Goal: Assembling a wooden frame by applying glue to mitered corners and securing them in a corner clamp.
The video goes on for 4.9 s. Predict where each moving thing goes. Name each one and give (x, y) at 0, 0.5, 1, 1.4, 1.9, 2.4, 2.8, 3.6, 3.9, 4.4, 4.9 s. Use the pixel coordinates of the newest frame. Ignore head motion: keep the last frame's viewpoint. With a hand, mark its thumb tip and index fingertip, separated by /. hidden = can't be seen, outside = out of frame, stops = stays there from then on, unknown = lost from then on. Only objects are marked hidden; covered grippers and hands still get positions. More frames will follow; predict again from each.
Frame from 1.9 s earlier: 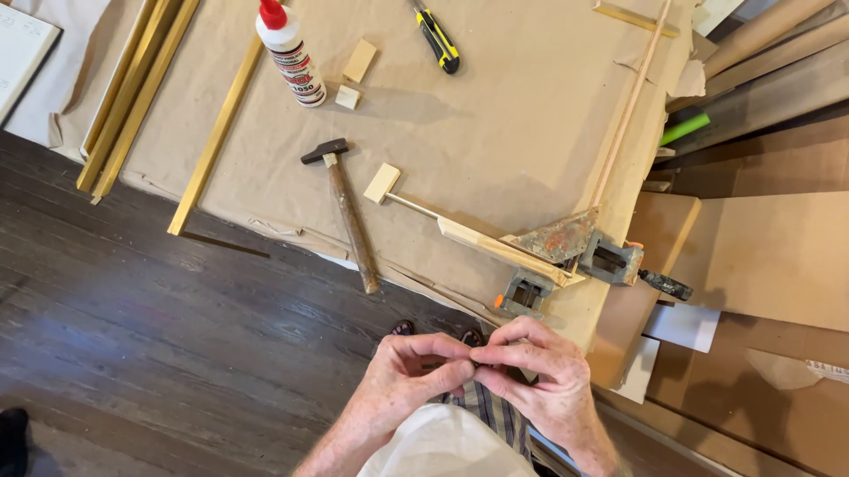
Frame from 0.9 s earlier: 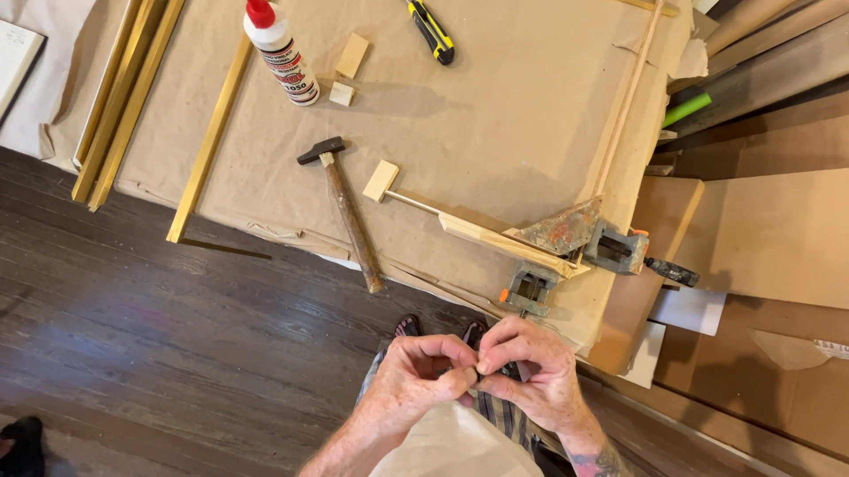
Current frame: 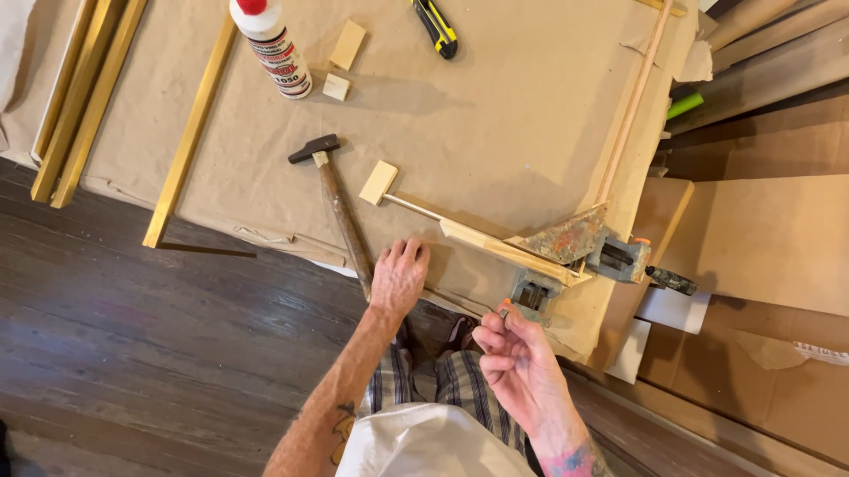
wooden-handled hammer: (340, 208) (340, 208) (340, 208) (343, 207) (603, 242) (677, 314) (648, 317) (638, 317) (638, 319) (635, 319) (630, 319)
small metal nail: (504, 314) (436, 310) (380, 326) (360, 320) (546, 305) hidden hidden hidden hidden hidden hidden
left hand: (418, 262)/(421, 246) (422, 314)/(430, 302) (367, 330)/(368, 334) (354, 326)/(357, 329) (544, 310)/(542, 309) (578, 276)/(583, 273) (577, 268)/(583, 271) (566, 272)/(581, 270) stops
right hand: (507, 316)/(507, 317) (449, 318)/(445, 308) (389, 329)/(390, 328) (338, 253)/(369, 223) (616, 303)/(594, 271) (681, 373)/(660, 383) (663, 370)/(646, 383) (662, 373)/(641, 368) stops

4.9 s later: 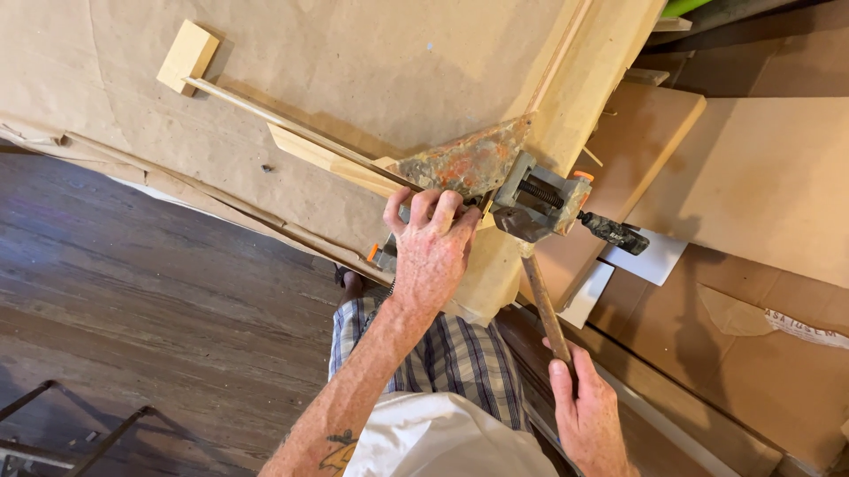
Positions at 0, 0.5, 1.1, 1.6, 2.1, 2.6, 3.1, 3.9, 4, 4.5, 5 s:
wooden-handled hammer: (539, 286) (535, 287) (537, 285) (529, 284) (523, 285) (522, 285) (523, 287) (576, 333) (581, 351) (554, 361) (563, 342)
left hand: (462, 216)/(471, 216) (457, 215)/(468, 215) (460, 217)/(470, 216) (461, 217)/(471, 215) (464, 219)/(470, 214) (460, 215)/(469, 216) (455, 216)/(469, 216) (484, 244)/(488, 147) (475, 240)/(490, 144) (473, 229)/(487, 138) (463, 223)/(481, 130)
right hand: (558, 362)/(546, 342) (553, 366)/(544, 341) (558, 367)/(545, 343) (553, 366)/(541, 341) (548, 364)/(540, 339) (548, 364)/(541, 340) (548, 364)/(539, 343) (589, 398)/(573, 365) (590, 406)/(574, 371) (569, 421)/(554, 386) (560, 405)/(550, 371)

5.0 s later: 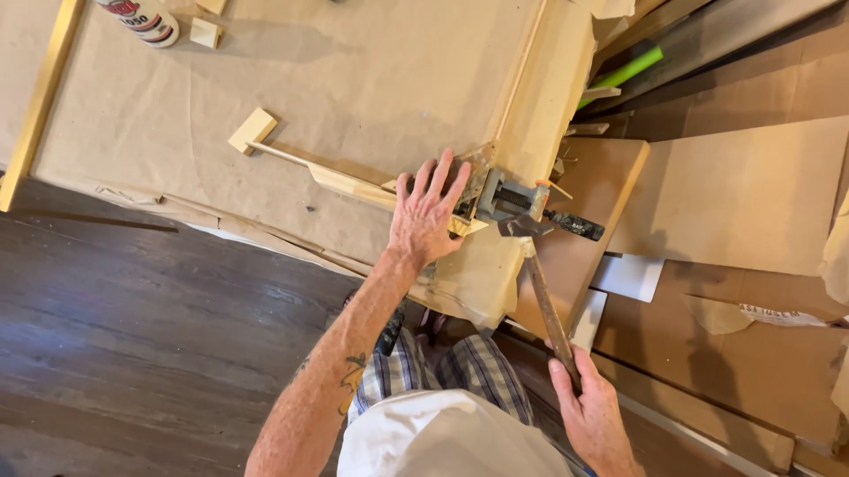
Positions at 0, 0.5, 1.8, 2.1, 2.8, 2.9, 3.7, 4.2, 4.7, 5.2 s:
wooden-handled hammer: (541, 289) (530, 281) (504, 275) (518, 279) (503, 269) (535, 274) (531, 280) (567, 284) (563, 144) (438, 55)
left hand: (462, 241)/(466, 166) (462, 242)/(465, 166) (460, 243)/(464, 167) (461, 244)/(463, 168) (462, 243)/(464, 167) (463, 240)/(464, 167) (462, 244)/(465, 168) (465, 257)/(470, 204) (478, 264)/(471, 220) (418, 299)/(392, 286)
right hand: (556, 364)/(546, 343) (542, 348)/(545, 335) (526, 338)/(528, 330) (532, 337)/(531, 322) (529, 335)/(531, 329) (539, 337)/(539, 324) (544, 333)/(546, 318) (576, 349)/(567, 331) (567, 215)/(552, 225) (421, 97)/(436, 86)

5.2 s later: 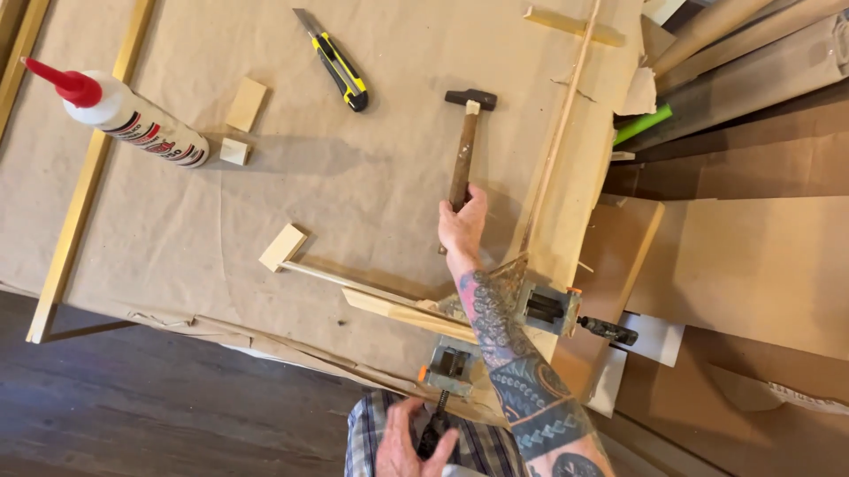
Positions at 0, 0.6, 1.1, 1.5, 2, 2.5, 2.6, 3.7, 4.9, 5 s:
wooden-handled hammer: (463, 162) (447, 170) stops
left hand: (454, 424)/(425, 402) (455, 421)/(445, 435) (449, 429)/(433, 448) (452, 430)/(439, 456) (453, 441)/(425, 456) (443, 459)/(410, 444) (437, 460)/(412, 447) (433, 466)/(419, 456) (423, 439)/(416, 421) (455, 414)/(407, 384)
right hand: (447, 204)/(460, 189) (584, 343)/(606, 336) (582, 329)/(600, 340) (584, 325)/(601, 335) (593, 329)/(602, 336) (619, 320)/(601, 358) (615, 326)/(602, 353) (619, 334)/(611, 346) (615, 352)/(623, 318) (625, 326)/(628, 306)

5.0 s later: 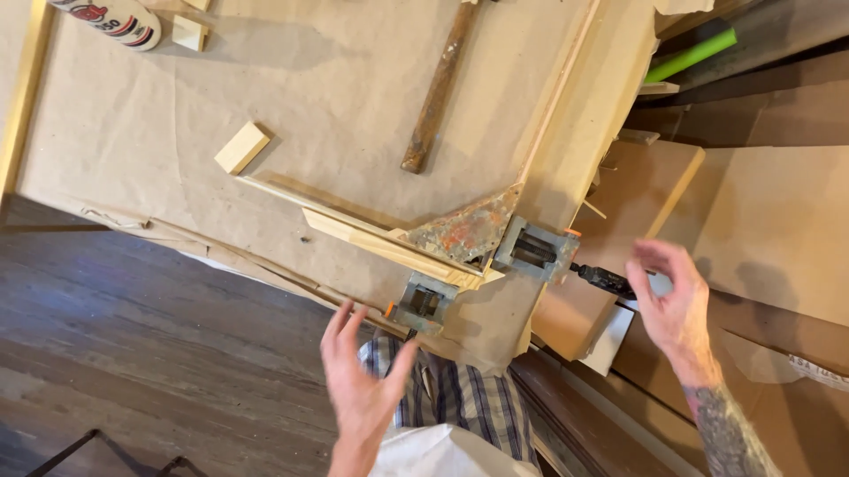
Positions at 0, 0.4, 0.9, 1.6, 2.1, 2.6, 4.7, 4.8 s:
L-shaped gold frame section: (539, 139) (539, 139) (539, 139) (539, 139) (539, 139) (529, 150) (587, 398) (595, 400)
paint-stained triangular plate: (470, 228) (470, 228) (470, 228) (485, 221) (465, 140) (447, 156) stops
left hand: (414, 341)/(366, 306) (435, 273)/(414, 224) (428, 160)/(409, 113) (468, 211)/(482, 193) (449, 156)/(455, 130) (414, 254)/(401, 233) outside unknown
right hand: (625, 266)/(633, 243) (579, 224)/(586, 207) (587, 242)/(591, 224) (603, 260)/(601, 247) (570, 153)/(568, 129) (539, 127)/(539, 128) (750, 386)/(753, 346) (723, 389)/(724, 347)

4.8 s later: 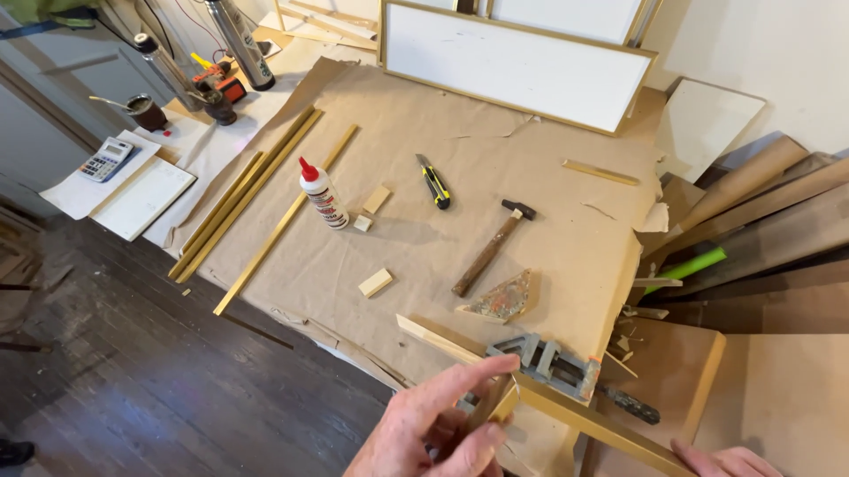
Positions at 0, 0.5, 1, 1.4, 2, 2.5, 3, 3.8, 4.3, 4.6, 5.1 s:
L-shaped gold frame section: (597, 427) (607, 450) (611, 467) (610, 454) outside outside (616, 473) (449, 465) (190, 329) (176, 300) (245, 273)
left hand: (494, 427)/(517, 361) (511, 427)/(513, 397) (463, 392)/(500, 412) (404, 384)/(396, 427) (495, 449)/(513, 426) (485, 423)/(501, 430) (480, 467)/(480, 450) outside/(258, 463) outside (162, 407)/(150, 397) (222, 359)/(218, 354)
right hand: outside/(715, 444) outside/(667, 457) outside/(664, 460) outside/(670, 455) outside/(668, 465) outside/(665, 473) outside/(666, 472) (491, 468)/(453, 441) (165, 354)/(134, 359) (211, 294)/(175, 301) (272, 272)/(253, 272)

